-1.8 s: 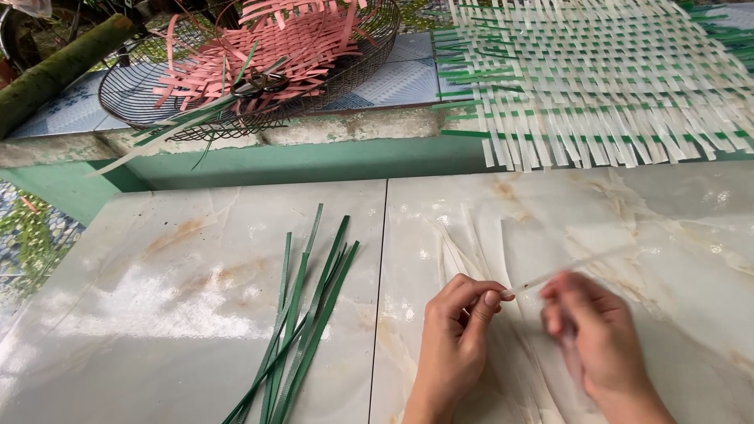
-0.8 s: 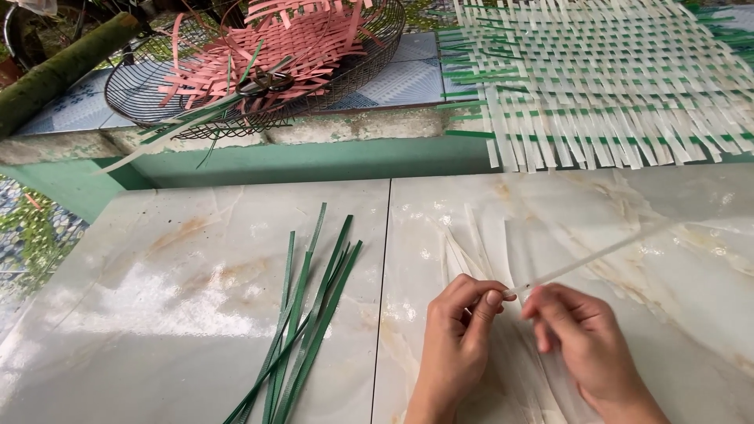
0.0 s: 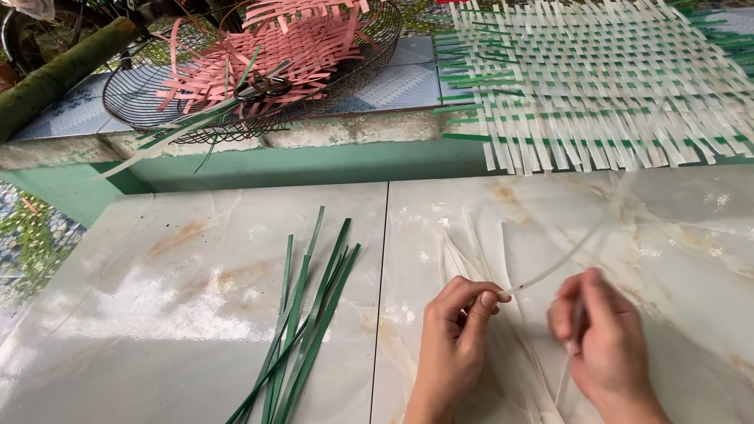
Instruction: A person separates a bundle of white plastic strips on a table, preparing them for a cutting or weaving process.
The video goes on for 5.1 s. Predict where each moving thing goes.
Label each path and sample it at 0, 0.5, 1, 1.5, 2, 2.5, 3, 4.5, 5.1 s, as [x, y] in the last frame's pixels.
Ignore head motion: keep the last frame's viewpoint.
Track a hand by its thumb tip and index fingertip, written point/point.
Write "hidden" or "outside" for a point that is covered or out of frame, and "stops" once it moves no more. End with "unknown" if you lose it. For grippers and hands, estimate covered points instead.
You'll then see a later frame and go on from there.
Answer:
translucent white plastic strip with a dark speck: [593, 232] [613, 239] [598, 275] [593, 241] [593, 268] [596, 215] [578, 225] [587, 224] [562, 215]
translucent white plastic strip: [582, 294] [529, 266] [485, 242] [486, 242] [467, 255] hidden hidden [545, 270] hidden
right hand: [598, 272]/[566, 296] [559, 287]/[539, 313] [535, 303]/[525, 319] [527, 297]/[521, 326] [506, 317]/[502, 341] [515, 315]/[497, 333] [533, 293]/[514, 317] [545, 298]/[533, 324] [443, 309]/[445, 324]

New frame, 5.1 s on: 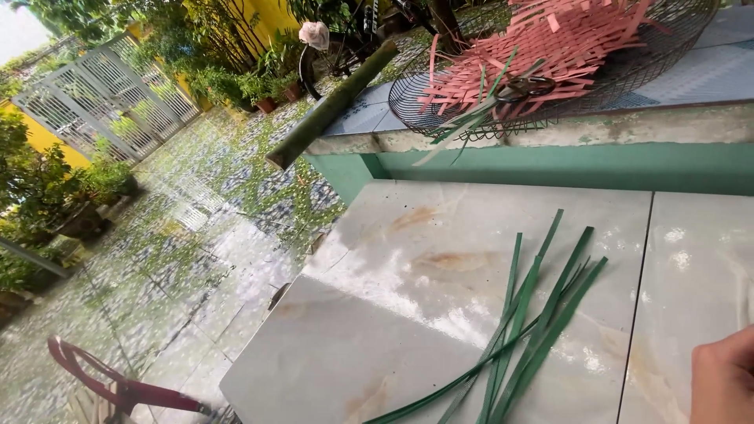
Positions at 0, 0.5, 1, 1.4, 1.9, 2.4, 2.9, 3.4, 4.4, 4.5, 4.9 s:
translucent white plastic strip: hidden hidden outside outside outside outside outside [737, 297] [732, 304] [736, 285] [753, 283]
right hand: outside/[747, 395] outside outside outside outside outside outside outside outside outside outside

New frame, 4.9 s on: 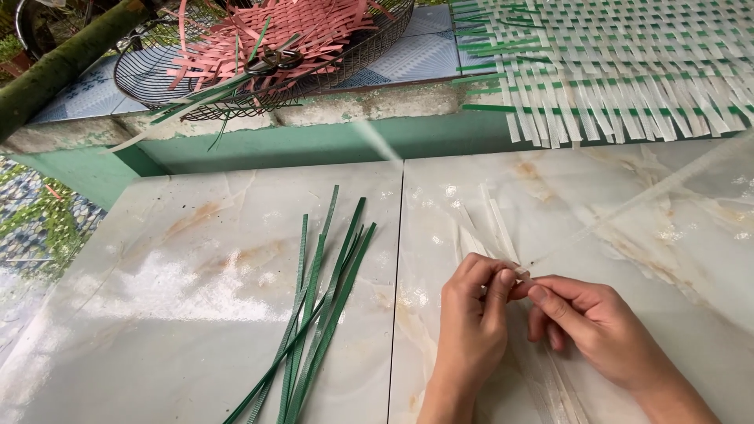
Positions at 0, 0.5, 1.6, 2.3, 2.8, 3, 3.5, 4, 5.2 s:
translucent white plastic strip with a dark speck: [619, 212] [592, 237] [581, 202] [586, 178] [582, 180] [586, 172] [615, 229] [563, 196] [523, 139]
translucent white plastic strip: [454, 216] [440, 226] [531, 232] [465, 217] [508, 186] [525, 201] [514, 211] [486, 212] [602, 209]
left hand: [509, 272]/[524, 282] [519, 276]/[520, 282] [520, 275]/[529, 275] [531, 287]/[529, 304] [521, 288]/[513, 305] [519, 289]/[510, 303] [510, 281]/[508, 296] [499, 262]/[504, 280] [492, 265]/[511, 280]
right hand: [536, 295]/[510, 303] [531, 296]/[514, 317] [546, 288]/[530, 286] [553, 288]/[536, 295] [571, 282]/[549, 277] [571, 280]/[550, 275] [565, 282]/[547, 277] [550, 291]/[535, 286] [582, 263]/[570, 248]

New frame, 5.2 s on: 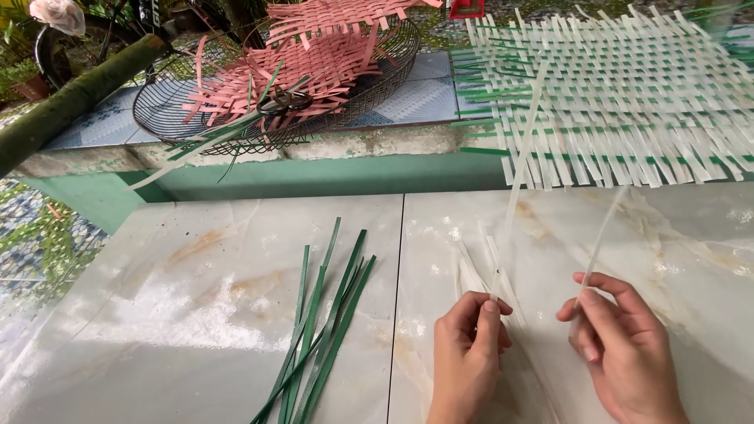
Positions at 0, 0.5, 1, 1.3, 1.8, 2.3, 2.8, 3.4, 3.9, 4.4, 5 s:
translucent white plastic strip with a dark speck: [517, 183] [524, 165] [542, 194] [506, 190] [508, 167] [488, 172] [399, 184] [587, 262] [580, 275] [608, 303] [577, 307]
translucent white plastic strip: [595, 250] [499, 225] [595, 241] [588, 230] [562, 277] [537, 253] [681, 255] [566, 250] [609, 238] [571, 241] [542, 241]
left hand: [490, 303]/[509, 318] [500, 302]/[517, 302] [492, 300]/[504, 292] [486, 298]/[496, 293] [488, 296]/[492, 297] [478, 298]/[487, 297] [463, 294]/[467, 295] [503, 309]/[506, 308] [496, 307]/[503, 308] [502, 311]/[501, 320] [501, 311]/[497, 324]
right hand: [577, 303]/[565, 286] [551, 321]/[536, 317] [584, 304]/[568, 292] [583, 305]/[573, 291] [575, 296]/[538, 301] [581, 303]/[552, 320] [646, 305]/[587, 320] [590, 306]/[553, 344] [621, 284]/[589, 325] [595, 308]/[583, 359] [571, 311]/[569, 362]

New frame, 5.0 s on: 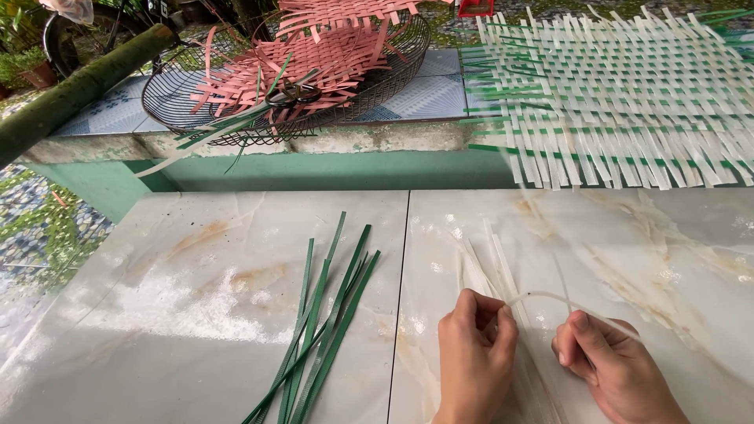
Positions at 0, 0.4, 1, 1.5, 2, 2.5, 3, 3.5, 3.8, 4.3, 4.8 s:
translucent white plastic strip with a dark speck: [583, 309] [609, 300] [583, 257] [566, 249] [577, 260] [611, 263] [581, 213] [530, 354] [617, 225] [464, 353] [580, 246]
translucent white plastic strip: [549, 241] [533, 230] [465, 308] [442, 291] [454, 276] [493, 249] [621, 242] [512, 260] [459, 267] [476, 325] [580, 231]
left hand: [505, 310]/[502, 323] [504, 310]/[502, 321] [505, 312]/[502, 323] [502, 305]/[504, 314] [495, 321]/[507, 310] [492, 296]/[497, 302] [484, 293]/[490, 300] [499, 301]/[508, 306] [506, 305]/[521, 306] [495, 298]/[506, 306] [484, 296]/[499, 302]
right hand: [576, 312]/[572, 364] [562, 318]/[558, 366] [516, 353]/[538, 393] [515, 353]/[537, 394] [522, 341]/[538, 385] [545, 321]/[546, 365] [623, 290]/[592, 328] [529, 351]/[543, 391] [533, 340]/[543, 379] [515, 363]/[539, 402] [598, 304]/[581, 347]

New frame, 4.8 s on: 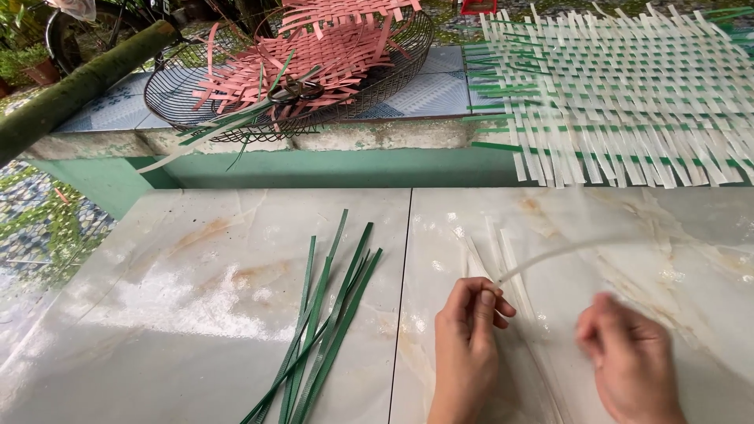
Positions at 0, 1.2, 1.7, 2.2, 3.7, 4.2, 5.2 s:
translucent white plastic strip with a dark speck: [583, 244] hidden [589, 272] [531, 176] [530, 172] [607, 263] [622, 219]
translucent white plastic strip: [583, 230] [482, 248] [453, 296] [585, 213] [533, 225] [513, 265] [480, 243]
left hand: [486, 294]/[501, 300] [507, 308]/[516, 315] [511, 317]/[528, 318] [477, 288]/[494, 294] [478, 289]/[495, 292] [499, 299]/[513, 302] [499, 299]/[513, 314]
right hand: [601, 303]/[583, 346] [536, 343]/[549, 384] [520, 356]/[540, 393] [600, 296]/[580, 337] [560, 302]/[578, 353] [545, 334]/[555, 384] [547, 325]/[550, 367]

